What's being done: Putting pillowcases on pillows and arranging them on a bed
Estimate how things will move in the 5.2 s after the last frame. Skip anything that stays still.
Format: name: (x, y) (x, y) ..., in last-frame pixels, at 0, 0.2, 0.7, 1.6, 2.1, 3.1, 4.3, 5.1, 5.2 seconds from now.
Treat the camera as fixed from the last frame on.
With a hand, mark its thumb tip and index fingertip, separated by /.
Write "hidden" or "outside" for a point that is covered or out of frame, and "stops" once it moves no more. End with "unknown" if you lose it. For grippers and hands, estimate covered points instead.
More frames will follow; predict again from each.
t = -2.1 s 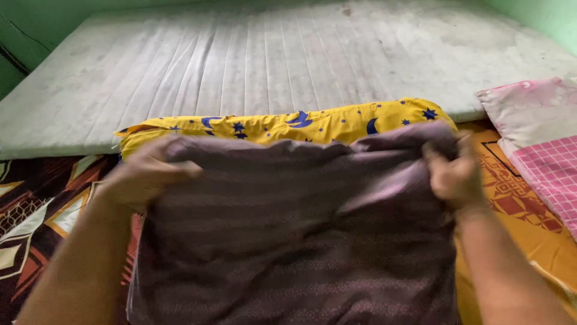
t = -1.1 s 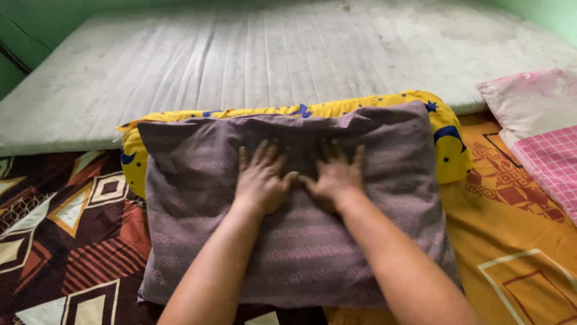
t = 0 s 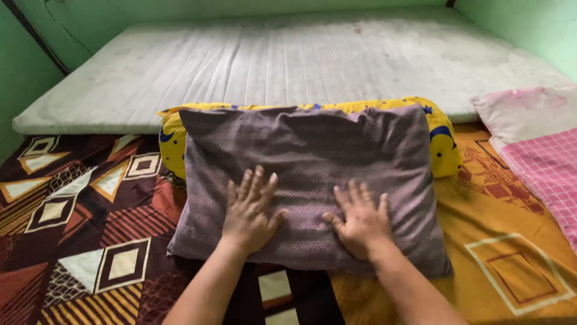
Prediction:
purple striped pillow: (308, 190) (306, 188) (311, 181) (314, 207) (313, 212) (349, 116) (332, 154) (333, 183) (335, 190)
left hand: (285, 204)/(271, 170) (279, 209)/(268, 181) (212, 204)/(196, 206) (270, 241)/(251, 205) (281, 286)/(274, 238) (157, 104)/(140, 62) (271, 81)/(259, 83) (306, 144)/(287, 125) (304, 146)/(287, 128)
right hand: (330, 208)/(344, 177) (334, 216)/(347, 187) (419, 207)/(434, 210) (350, 236)/(367, 203) (367, 250)/(382, 217) (564, 108)/outside (389, 73)/(402, 68) (368, 139)/(391, 118) (370, 138)/(395, 117)

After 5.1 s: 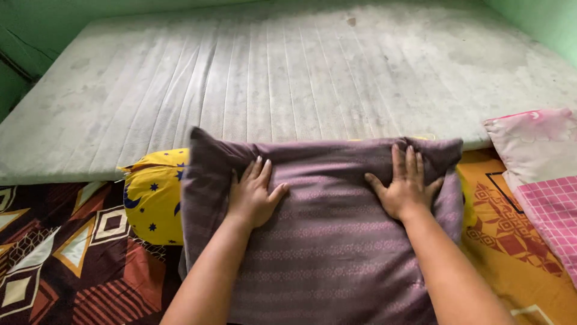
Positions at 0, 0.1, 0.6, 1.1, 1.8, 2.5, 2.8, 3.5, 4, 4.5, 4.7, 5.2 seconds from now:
purple striped pillow: (325, 233) (327, 241) (329, 232) (324, 231) (325, 239) (320, 240) (324, 244) (331, 231) (331, 249) (323, 235) (317, 246) (324, 248)
left hand: (291, 189)/(269, 161) (289, 189)/(270, 163) (248, 179)/(227, 153) (277, 193)/(261, 165) (284, 197)/(271, 172) (322, 241)/(311, 200) (291, 254)/(289, 219) (214, 257)/(192, 241) (217, 270)/(206, 255) (254, 280)/(226, 248) (274, 278)/(252, 236) (279, 241)/(264, 206)
right hand: (366, 178)/(393, 148) (368, 175)/(398, 146) (342, 180)/(353, 149) (289, 209)/(298, 175) (392, 176)/(424, 151) (340, 238)/(355, 206) (367, 244)/(387, 210) (387, 277)/(409, 243) (384, 272)/(408, 238) (381, 276)/(407, 241) (380, 277)/(403, 240) (300, 252)/(311, 215)

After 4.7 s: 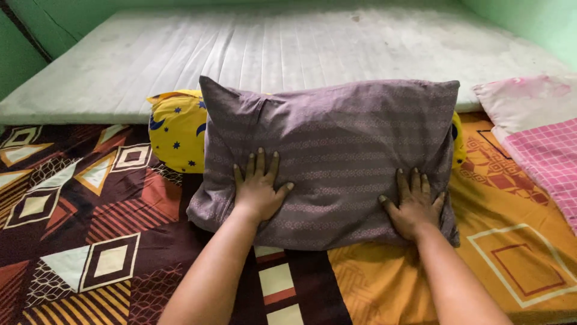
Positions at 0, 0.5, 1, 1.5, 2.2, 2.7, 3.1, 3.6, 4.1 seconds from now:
left hand: (293, 185)/(275, 152) (298, 159)/(287, 128) (295, 153)/(275, 121) (292, 148)/(271, 117) (326, 187)/(312, 158) (327, 198)/(320, 167) (232, 157)/(206, 146) (248, 161)/(216, 133) (301, 147)/(286, 121)
right hand: (381, 199)/(400, 169) (314, 171)/(324, 141) (383, 145)/(408, 121) (396, 193)/(417, 165) (377, 187)/(397, 163) (340, 199)/(351, 165) (391, 162)/(415, 137) (383, 155)/(410, 133) (337, 139)/(350, 114)

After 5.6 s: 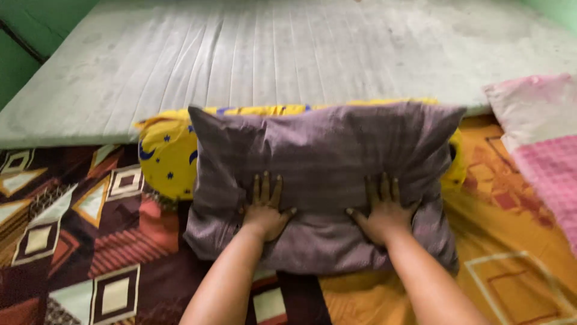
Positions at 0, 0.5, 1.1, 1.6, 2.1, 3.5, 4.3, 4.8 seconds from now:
purple striped pillow: (323, 191) (321, 201) (321, 193) (331, 94) (344, 108) (332, 154) (331, 150) (334, 155)
left hand: (296, 212)/(279, 176) (299, 216)/(283, 182) (225, 145)/(204, 138) (173, 37)/(178, 37) (174, 193)/(171, 141) (286, 128)/(267, 116) (299, 131)/(286, 117) (293, 129)/(280, 117)
right hand: (347, 211)/(368, 174) (347, 216)/(366, 182) (417, 151)/(436, 120) (570, 8)/outside (556, 170)/(534, 139) (370, 120)/(383, 105) (327, 112)/(333, 103) (369, 112)/(383, 91)

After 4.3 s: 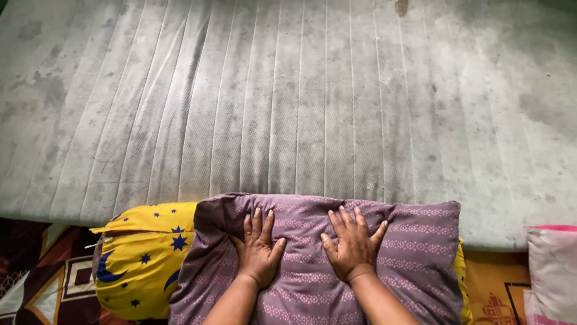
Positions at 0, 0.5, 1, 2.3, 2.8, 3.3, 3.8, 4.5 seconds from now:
purple striped pillow: (320, 273) (322, 286) (314, 293) outside outside outside outside outside
left hand: (284, 240)/(271, 213) (278, 235)/(265, 208) (337, 301)/(313, 259) outside/(186, 319) outside/(224, 311) outside outside outside
right hand: (322, 235)/(333, 211) (375, 259)/(402, 226) (388, 247)/(407, 219) outside outside outside outside outside

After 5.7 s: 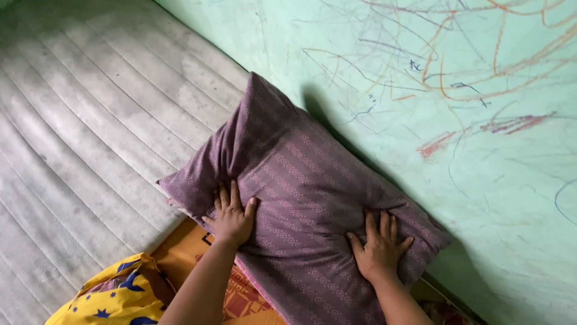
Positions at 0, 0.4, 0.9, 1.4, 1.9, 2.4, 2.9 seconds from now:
purple striped pillow: (305, 209) (305, 216) (301, 215) (310, 212) (309, 214) (301, 223) (301, 223)
left hand: (256, 198)/(231, 180) (223, 202)/(219, 199) (250, 184)/(247, 181) (272, 190)/(248, 161) (249, 199)/(230, 172) (197, 241)/(178, 212) outside
right hand: (349, 235)/(370, 210) (366, 225)/(371, 215) (354, 230)/(364, 222) (369, 239)/(396, 223) (356, 231)/(379, 212) (355, 251)/(379, 227) outside

